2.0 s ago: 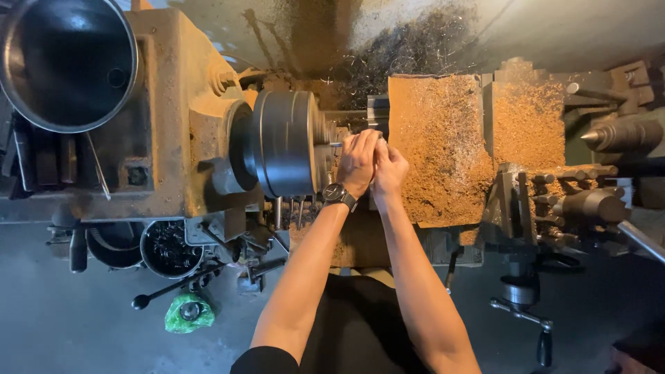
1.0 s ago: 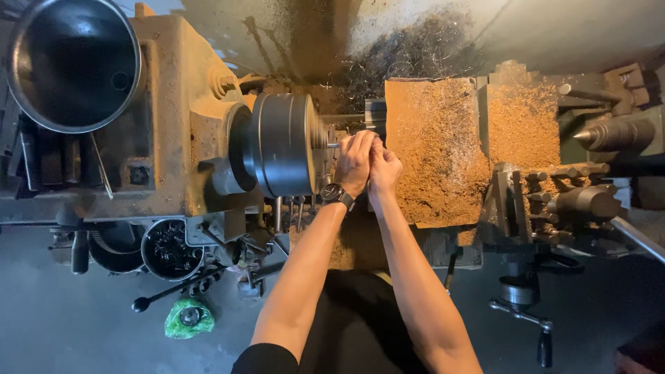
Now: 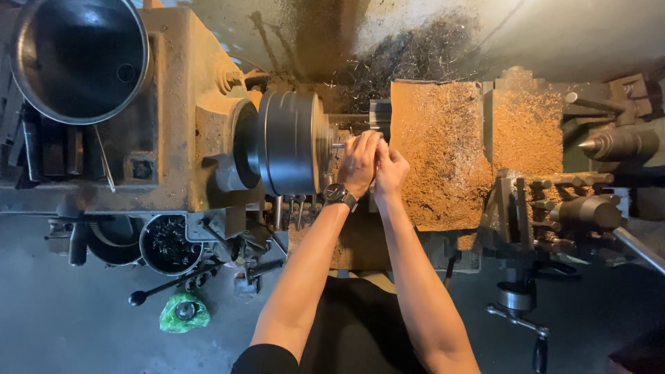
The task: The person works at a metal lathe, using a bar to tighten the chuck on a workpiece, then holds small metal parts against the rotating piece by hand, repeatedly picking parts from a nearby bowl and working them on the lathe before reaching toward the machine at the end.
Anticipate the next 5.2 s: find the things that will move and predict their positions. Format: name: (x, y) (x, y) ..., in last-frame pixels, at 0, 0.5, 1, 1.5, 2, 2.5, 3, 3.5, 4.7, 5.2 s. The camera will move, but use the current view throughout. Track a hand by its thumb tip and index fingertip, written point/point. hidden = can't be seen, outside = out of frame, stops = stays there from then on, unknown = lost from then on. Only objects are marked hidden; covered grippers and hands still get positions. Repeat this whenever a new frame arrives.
small shiny metal part: (381, 140) (382, 141) (382, 142) (382, 143) hidden hidden hidden hidden (399, 197) (384, 144)
left hand: (376, 146)/(379, 134) (376, 148)/(379, 132) (376, 144)/(379, 134) (377, 147)/(380, 134) (378, 147)/(380, 134) (376, 147)/(378, 133) (377, 148)/(380, 133) (380, 186)/(380, 170) (383, 202)/(386, 196) (375, 152)/(379, 134)
right hand: (382, 142)/(374, 148) (382, 140)/(373, 153) (383, 143)/(373, 147) (382, 144)/(374, 143) (383, 143)/(374, 145) (382, 143)/(373, 151) (384, 142)/(376, 145) (412, 153)/(409, 156) (400, 202)/(402, 187) (383, 148)/(379, 143)

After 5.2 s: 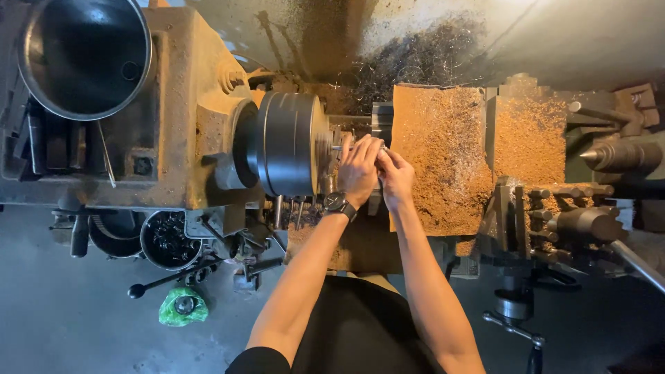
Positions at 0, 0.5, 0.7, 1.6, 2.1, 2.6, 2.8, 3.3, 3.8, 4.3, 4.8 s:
small shiny metal part: (383, 149) (381, 146) (382, 147) (381, 147) (381, 147) (380, 149) (380, 148) (380, 147) (380, 146) (395, 175) (415, 214)
left hand: (374, 157)/(378, 139) (376, 148)/(378, 137) (377, 150)/(378, 137) (376, 150)/(378, 138) (377, 150)/(378, 138) (376, 150)/(378, 140) (374, 148)/(377, 137) (375, 152)/(377, 140) (376, 150)/(377, 137) (372, 152)/(376, 134) (384, 228)/(385, 216)
right hand: (382, 153)/(379, 147) (381, 150)/(376, 149) (382, 151)/(376, 149) (382, 148)/(374, 149) (381, 149)/(374, 147) (382, 149)/(374, 147) (382, 147)/(373, 154) (381, 149)/(374, 149) (382, 147)/(374, 147) (383, 143)/(370, 154) (406, 220)/(420, 203)

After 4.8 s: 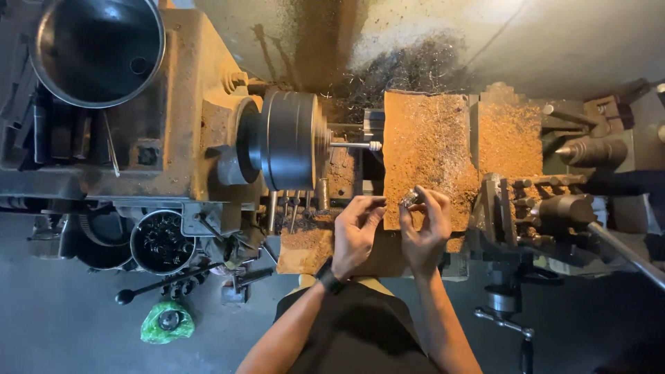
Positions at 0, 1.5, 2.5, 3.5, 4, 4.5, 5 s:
small shiny metal part: hidden hidden hidden (412, 161) (378, 143) stops
thin dark hand tool: (378, 203) (237, 227) (290, 265) hidden hidden hidden hidden
left hand: (383, 211)/(384, 200) outside/(2, 150) (235, 273)/(239, 274) (384, 184)/(379, 162) (373, 144)/(375, 132) stops
right hand: (404, 204)/(417, 186) (252, 236)/(247, 231) (289, 267)/(286, 259) (412, 168)/(407, 161) (378, 148)/(372, 145) stops

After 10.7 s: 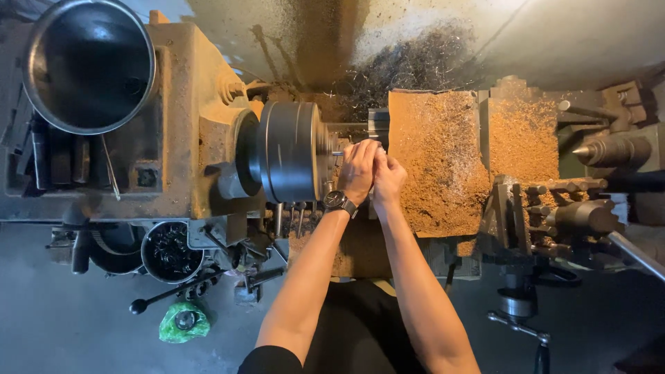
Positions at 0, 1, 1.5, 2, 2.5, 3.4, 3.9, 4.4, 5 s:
small shiny metal part: (380, 150) (402, 177) (416, 196) (402, 205) (402, 167) (379, 151) stops
left hand: (375, 155)/(377, 142) (373, 156)/(375, 138) (386, 207)/(391, 201) (387, 202)/(398, 201) (381, 187)/(371, 168) (375, 152)/(375, 143) stops
right hand: (381, 150)/(371, 154) (383, 143)/(374, 160) (409, 199)/(424, 184) (399, 211)/(411, 195) (404, 170)/(399, 165) (379, 154)/(372, 153) stops

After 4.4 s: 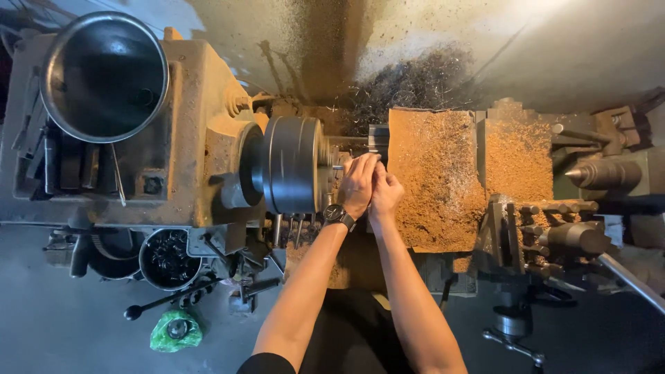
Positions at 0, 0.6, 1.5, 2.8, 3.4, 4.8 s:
small shiny metal part: (381, 165) (382, 165) hidden hidden (381, 165) (405, 244)
left hand: (375, 169)/(377, 155) (376, 169)/(378, 157) (374, 169)/(376, 156) (373, 170)/(376, 157) (375, 170)/(377, 157) (384, 251)/(386, 239)
right hand: (381, 165)/(373, 170) (383, 166)/(376, 168) (381, 164)/(374, 170) (380, 163)/(373, 174) (381, 166)/(374, 168) (401, 250)/(413, 236)

